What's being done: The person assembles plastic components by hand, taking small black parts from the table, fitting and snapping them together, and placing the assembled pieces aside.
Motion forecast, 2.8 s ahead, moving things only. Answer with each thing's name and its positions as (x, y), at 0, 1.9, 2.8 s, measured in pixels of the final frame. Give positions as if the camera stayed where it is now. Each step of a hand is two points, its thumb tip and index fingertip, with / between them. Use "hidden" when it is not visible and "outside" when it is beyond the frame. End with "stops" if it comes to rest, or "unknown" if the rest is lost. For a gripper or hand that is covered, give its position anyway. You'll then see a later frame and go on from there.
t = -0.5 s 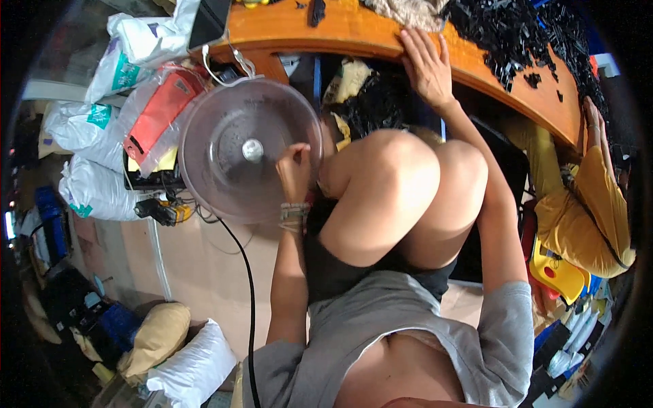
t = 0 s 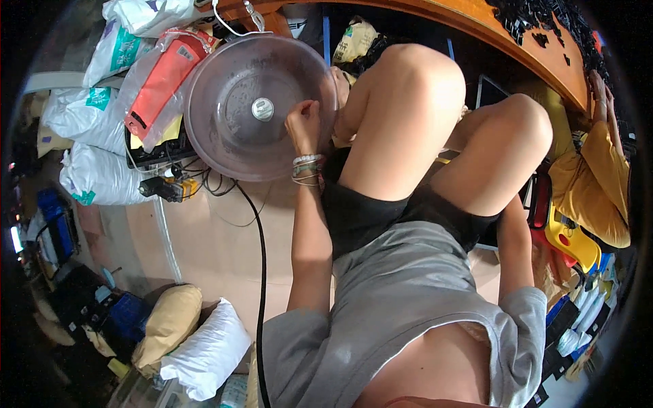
left hand: (317, 101)/(311, 100) outside (289, 22)/(286, 18)
right hand: (458, 97)/(462, 78) (463, 89)/(458, 94) (445, 82)/(441, 82)

